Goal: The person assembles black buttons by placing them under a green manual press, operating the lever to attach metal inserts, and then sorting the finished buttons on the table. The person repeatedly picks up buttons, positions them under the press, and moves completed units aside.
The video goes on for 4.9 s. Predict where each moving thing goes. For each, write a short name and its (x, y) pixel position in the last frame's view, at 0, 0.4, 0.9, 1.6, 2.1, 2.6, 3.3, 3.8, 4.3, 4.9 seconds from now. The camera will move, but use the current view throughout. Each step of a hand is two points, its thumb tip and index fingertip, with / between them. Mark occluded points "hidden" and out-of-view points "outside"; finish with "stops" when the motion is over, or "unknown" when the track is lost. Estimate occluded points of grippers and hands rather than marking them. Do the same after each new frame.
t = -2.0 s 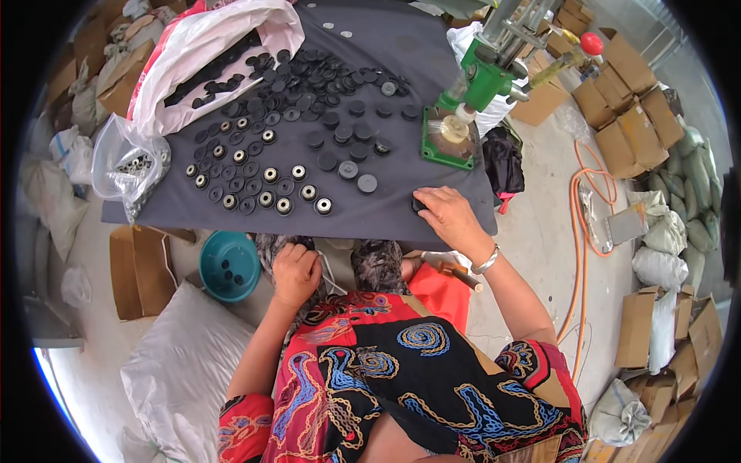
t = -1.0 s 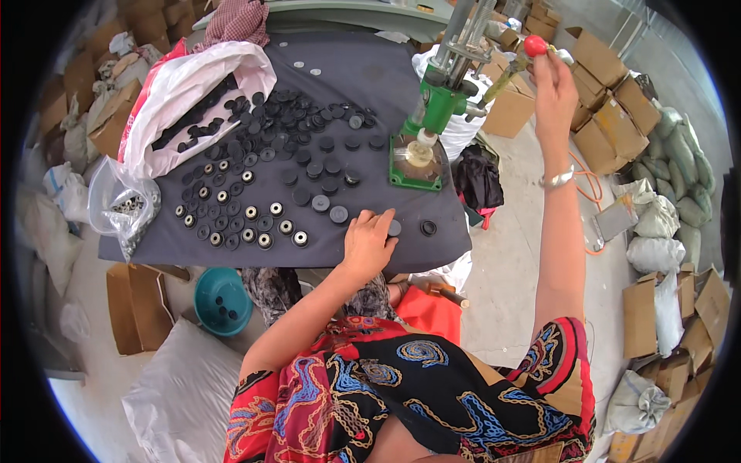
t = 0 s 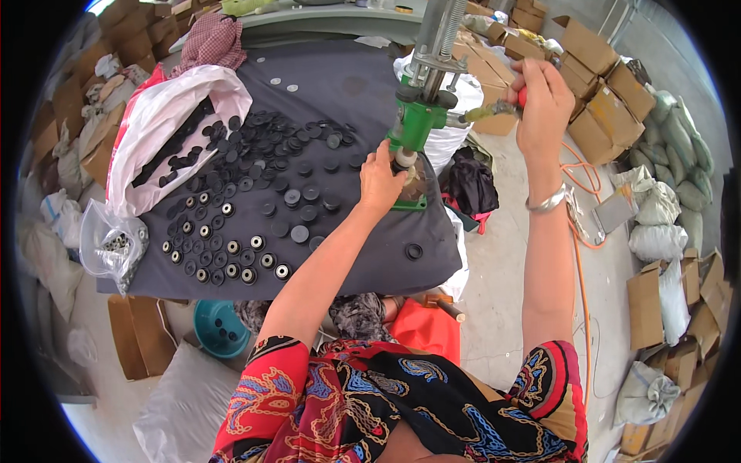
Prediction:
press lever with red knob: (496, 109) (481, 161) (488, 128) (497, 99) (494, 114) (472, 175) (496, 106) (497, 105) (478, 149) (480, 135)
black round button: (398, 168) (396, 167) (344, 146) hidden hidden hidden hidden hidden hidden hidden
black round button: (355, 161) (355, 161) (365, 163) (379, 165) (397, 163) (335, 140) hidden hidden hidden hidden
black round button: (331, 164) (331, 164) (331, 164) (331, 164) (331, 164) (350, 163) (379, 161) (401, 164) (398, 166) hidden
left hand: (403, 174)/(388, 140) (399, 173)/(384, 141) (352, 168)/(353, 157) (377, 173)/(376, 146) (401, 172)/(390, 141) (349, 164)/(346, 145) (375, 172)/(372, 141) (406, 174)/(391, 135) (405, 174)/(385, 136) (307, 173)/(303, 166)
right hand: (527, 62)/(511, 68) (502, 185)/(491, 187) (518, 100)/(505, 110) (520, 40)/(507, 52) (525, 69)/(511, 78) (481, 206)/(473, 211) (523, 51)/(511, 64) (525, 51)/(512, 64) (506, 164)/(494, 173) (511, 121)/(501, 135)

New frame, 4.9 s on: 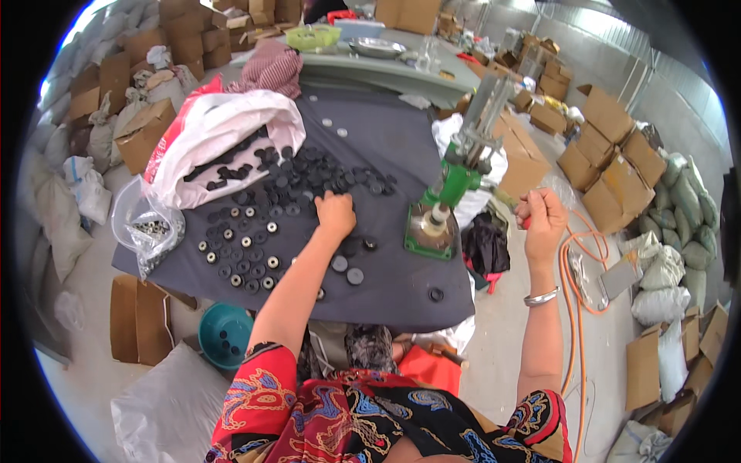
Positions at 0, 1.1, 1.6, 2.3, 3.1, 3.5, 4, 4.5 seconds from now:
press lever with red knob: (507, 200) (522, 177) (513, 197) (503, 216) (512, 196) stops
left hand: (348, 213)/(345, 206) (432, 228)/(430, 196) (437, 228)/(425, 194) (370, 243)/(371, 229) (373, 254)/(374, 238) (377, 255)/(375, 248) (388, 250)/(389, 240) (392, 261)/(395, 233)
right hand: (533, 191)/(523, 202) (546, 134)/(535, 145) (540, 180)/(530, 190) (520, 222)/(513, 230) (544, 178)/(534, 186) (547, 175)/(536, 184) stops

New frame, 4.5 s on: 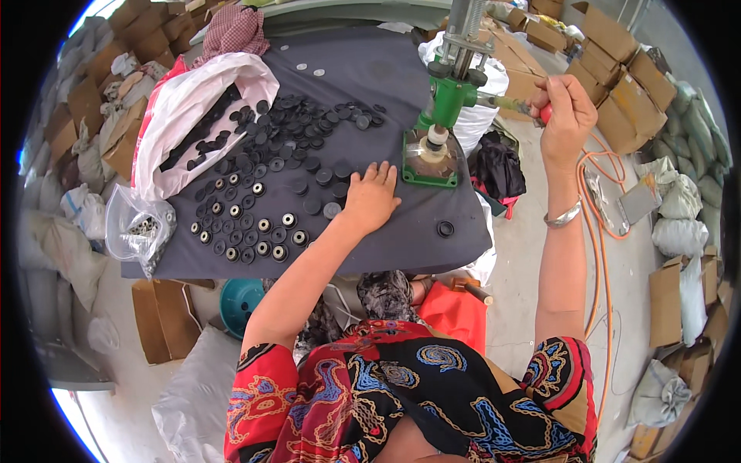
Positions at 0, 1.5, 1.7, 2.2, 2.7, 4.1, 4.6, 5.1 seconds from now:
press lever with red knob: (515, 105) (520, 89) (523, 84) (523, 84) (501, 144) (522, 90) (522, 89) (516, 101)
black round button: hidden (407, 154) (421, 150) (432, 145) (423, 147) hidden hidden hidden
black round button: hidden hidden hidden hidden hidden (396, 185) (433, 148) (430, 146)
left hand: (393, 198)/(391, 167) (402, 166)/(398, 126) (414, 160)/(412, 117) (431, 152)/(415, 109) (424, 151)/(405, 112) (400, 195)/(396, 163) (433, 157)/(420, 119) (441, 153)/(413, 118)
right hand: (552, 79)/(538, 87) (553, 38)/(541, 48) (551, 29)/(540, 43) (548, 34)/(538, 43) (518, 166)/(512, 172) (551, 40)/(539, 49) (551, 39)/(537, 49) (552, 71)/(539, 82)

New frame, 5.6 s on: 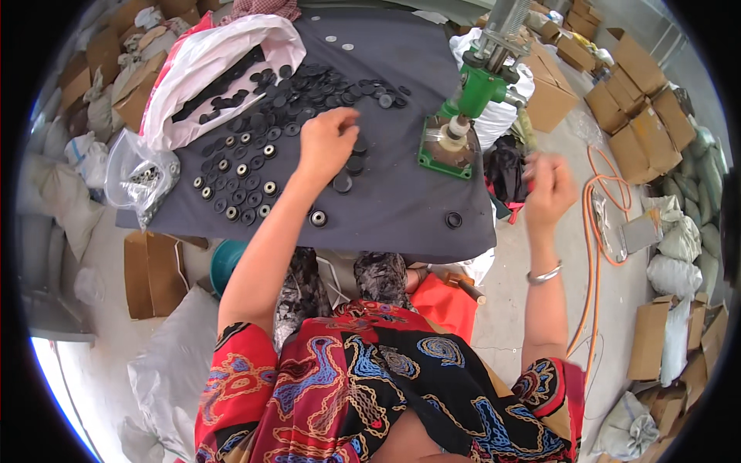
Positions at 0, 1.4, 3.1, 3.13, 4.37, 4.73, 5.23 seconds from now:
press lever with red knob: (527, 133) (559, 78) (553, 75) (554, 78) (547, 69) (559, 78) (548, 76)
left hand: (356, 131)/(356, 116) (161, 267)/(474, 221) unknown
right hand: (543, 155)/(534, 164) (582, 23)/(573, 31) (578, 23)/(569, 31) (578, 25)/(569, 33) (575, 28)/(567, 38) (587, 24)/(578, 33) (579, 20)/(567, 25)

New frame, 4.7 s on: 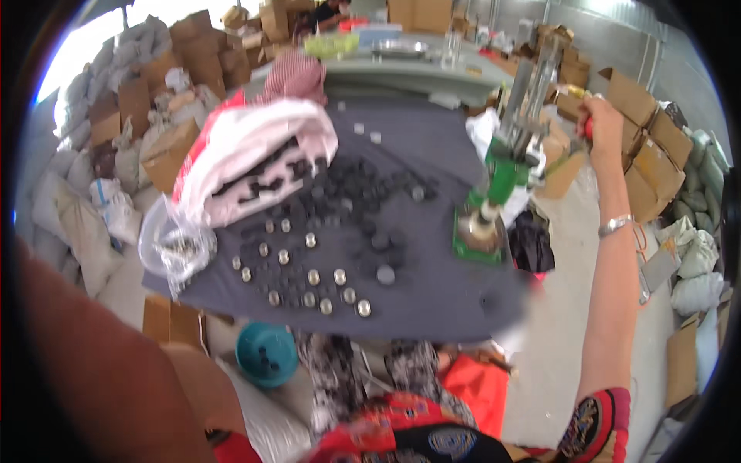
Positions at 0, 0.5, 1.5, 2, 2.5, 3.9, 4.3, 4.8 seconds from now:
press lever with red knob: (568, 152) (559, 152) hidden hidden hidden (560, 146) (562, 150) (551, 196)
black round button: (386, 274) (386, 274) hidden hidden hidden (467, 225) (479, 219) (473, 222)
left hand: (270, 320)/(177, 184) (367, 288)/(374, 270) (396, 281)/(391, 276) (417, 285)/(412, 272) (424, 293)/(423, 289) (465, 234)/(455, 201) (477, 229)/(465, 194) (472, 233)/(459, 198)

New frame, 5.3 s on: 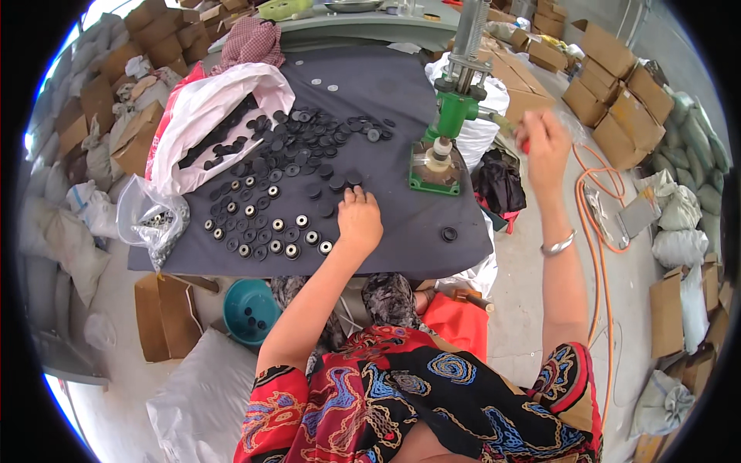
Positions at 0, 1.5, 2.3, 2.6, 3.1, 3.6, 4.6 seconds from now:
press lever with red knob: (505, 124) (515, 96) (507, 113) (514, 95) (514, 94) (517, 91) (503, 138)
black round button: (354, 193) (436, 156) hidden hidden hidden hidden hidden
black round button: (353, 177) (353, 177) (355, 182) (357, 183) (434, 159) (435, 156) hidden
left hand: (369, 211)/(366, 195) (442, 165)/(421, 129) (372, 201)/(370, 182) (371, 200)/(368, 182) (433, 171)/(423, 139) (438, 166)/(418, 133) (345, 195)/(341, 182)
right hand: (527, 113)/(520, 126) (530, 47)/(521, 59) (527, 80)/(519, 93) (528, 43)/(520, 55) (528, 42)/(520, 53) (531, 42)/(523, 52) (516, 141)/(512, 154)

